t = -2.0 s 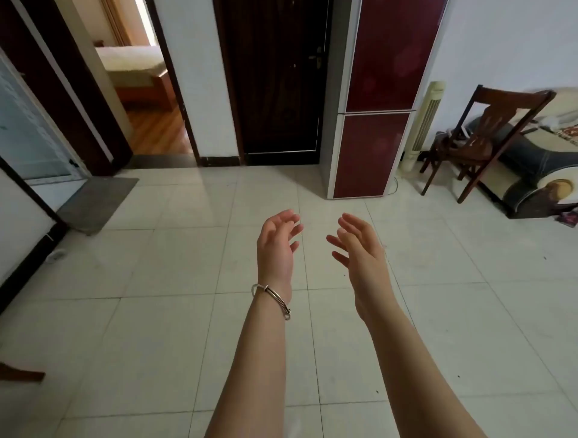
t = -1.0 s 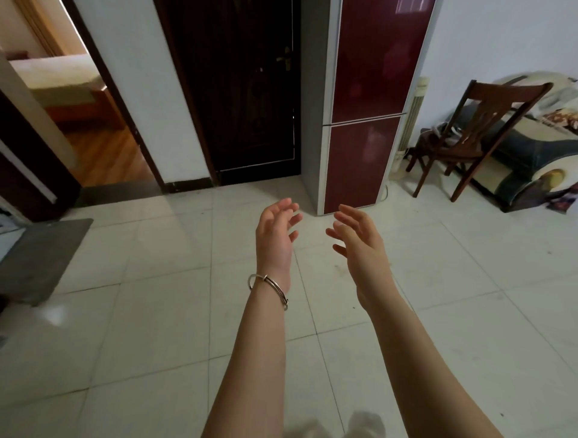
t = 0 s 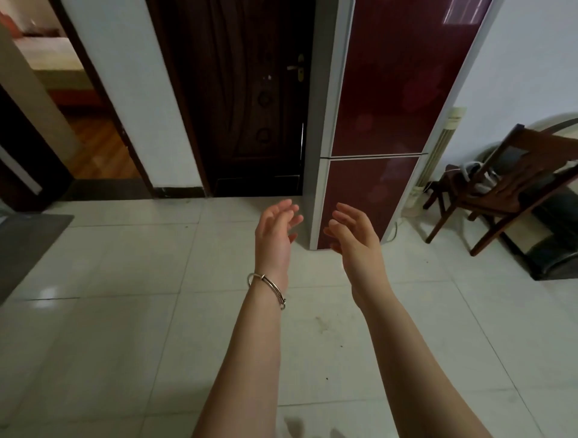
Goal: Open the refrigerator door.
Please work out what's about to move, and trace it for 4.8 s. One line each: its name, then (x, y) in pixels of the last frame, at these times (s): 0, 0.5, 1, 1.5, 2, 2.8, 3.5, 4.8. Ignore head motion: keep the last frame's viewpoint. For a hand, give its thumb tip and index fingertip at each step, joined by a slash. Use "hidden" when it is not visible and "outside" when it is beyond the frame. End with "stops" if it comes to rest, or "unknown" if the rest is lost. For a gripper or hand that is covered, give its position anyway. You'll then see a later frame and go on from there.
dark red upper refrigerator door: (402, 70) (402, 70) (402, 70) (402, 70) (402, 70) (402, 70) (407, 59) (415, 75)
left hand: (289, 210)/(294, 200) (277, 133)/(281, 128) (276, 110)/(280, 105) (301, 85)/(303, 81) (306, 77)/(309, 75) (302, 71)/(305, 67) (300, 71)/(304, 67) (325, 86)/(330, 82)
right hand: (330, 220)/(333, 201) (304, 140)/(309, 127) (299, 116)/(305, 108) (317, 92)/(323, 86) (322, 83)/(327, 75) (320, 94)/(325, 83) (324, 86)/(325, 80) (339, 101)/(349, 99)

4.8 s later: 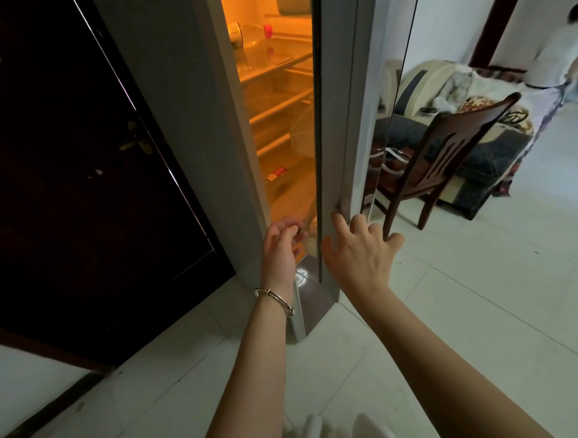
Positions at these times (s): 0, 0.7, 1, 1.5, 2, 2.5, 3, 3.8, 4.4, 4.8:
dark red upper refrigerator door: (370, 117) (360, 119) (372, 119) (374, 118) (371, 113) (389, 110) (389, 113) (400, 104) (415, 97) (416, 100)
left hand: (294, 227)/(303, 219) (369, 255)/(372, 243) (402, 267)/(405, 255) (449, 273)/(453, 260) (556, 266)/(551, 252) outside outside outside outside outside
right hand: (330, 236)/(342, 221) (376, 248)/(365, 220) (411, 253)/(396, 221) (449, 256)/(434, 222) (520, 249)/(496, 221) outside/(566, 210) outside outside outside outside

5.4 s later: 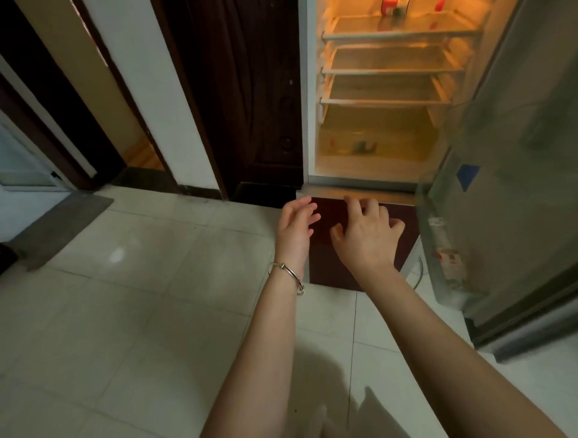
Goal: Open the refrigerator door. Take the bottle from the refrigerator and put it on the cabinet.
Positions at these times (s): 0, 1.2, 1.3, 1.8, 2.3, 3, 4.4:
left hand: (311, 207)/(315, 199) (342, 108)/(346, 102) (338, 99)/(343, 92) (339, 69)/(344, 64) (362, 21)/(367, 14) outside outside
right hand: (341, 222)/(350, 195) (349, 115)/(356, 104) (345, 107)/(352, 96) (348, 77)/(357, 67) (373, 29)/(386, 16) outside (428, 8)/(433, 0)

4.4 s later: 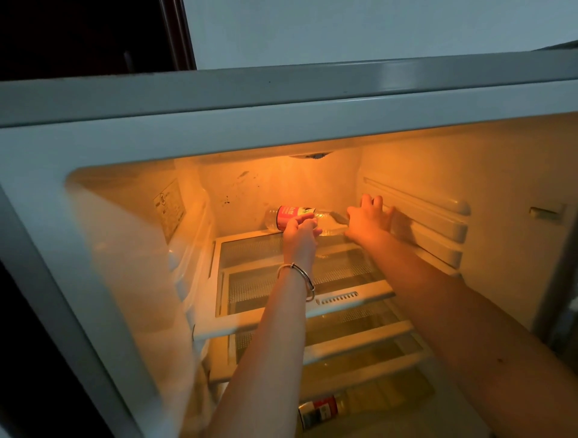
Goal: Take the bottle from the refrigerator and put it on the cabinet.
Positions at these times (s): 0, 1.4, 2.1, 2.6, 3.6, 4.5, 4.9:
clear plastic bottle with red cap and label: (309, 219) (325, 318) outside outside hidden hidden hidden
left hand: (312, 224)/(318, 215) (249, 329)/(259, 310) outside unknown
right hand: (348, 227)/(348, 216) (299, 304)/(327, 295) outside unknown

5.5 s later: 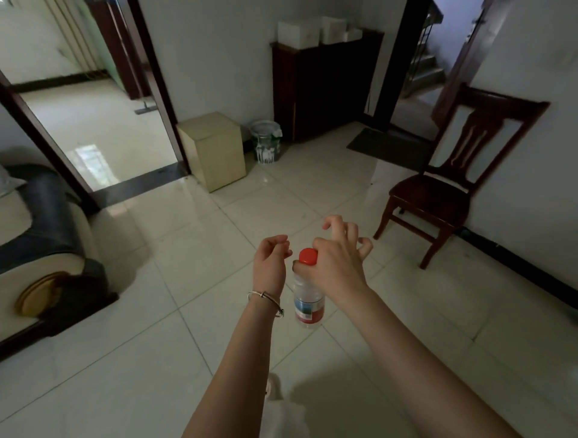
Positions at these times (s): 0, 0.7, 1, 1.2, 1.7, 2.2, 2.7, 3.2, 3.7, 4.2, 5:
clear plastic bottle with red cap and label: (309, 293) (255, 185) (249, 157) (245, 143) (226, 127) (201, 107) (196, 94) (193, 87) (179, 85) (178, 93) (181, 111)
left hand: (284, 245)/(289, 238) (232, 146)/(235, 141) (229, 118)/(233, 114) (227, 107)/(229, 101) (204, 91)/(206, 89) (183, 76)/(185, 74) (180, 64)/(181, 62) (173, 56)/(175, 55) (163, 53)/(164, 50) (161, 61)/(163, 60) (164, 78)/(165, 75)
right hand: (294, 259)/(311, 254) (238, 145)/(252, 146) (236, 122)/(245, 121) (233, 108)/(242, 106) (211, 93)/(218, 92) (187, 75)/(196, 76) (184, 66)/(190, 66) (179, 59)/(185, 60) (168, 60)/(175, 61) (167, 70)/(173, 71) (176, 97)/(179, 93)

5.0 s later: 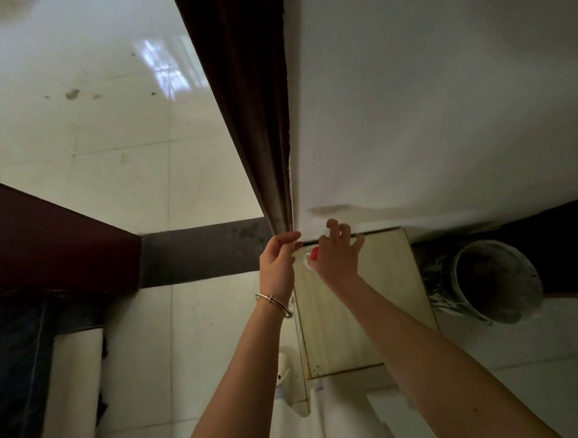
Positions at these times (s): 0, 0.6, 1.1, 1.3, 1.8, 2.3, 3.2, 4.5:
left hand: (292, 244)/(302, 235) (294, 245)/(305, 235) (299, 252)/(310, 239) (307, 253)/(318, 240) (351, 272)/(366, 257) outside unknown
right hand: (311, 273)/(327, 261) (314, 273)/(326, 263) (324, 248)/(328, 233) (341, 250)/(345, 232) (401, 283)/(413, 260) outside unknown

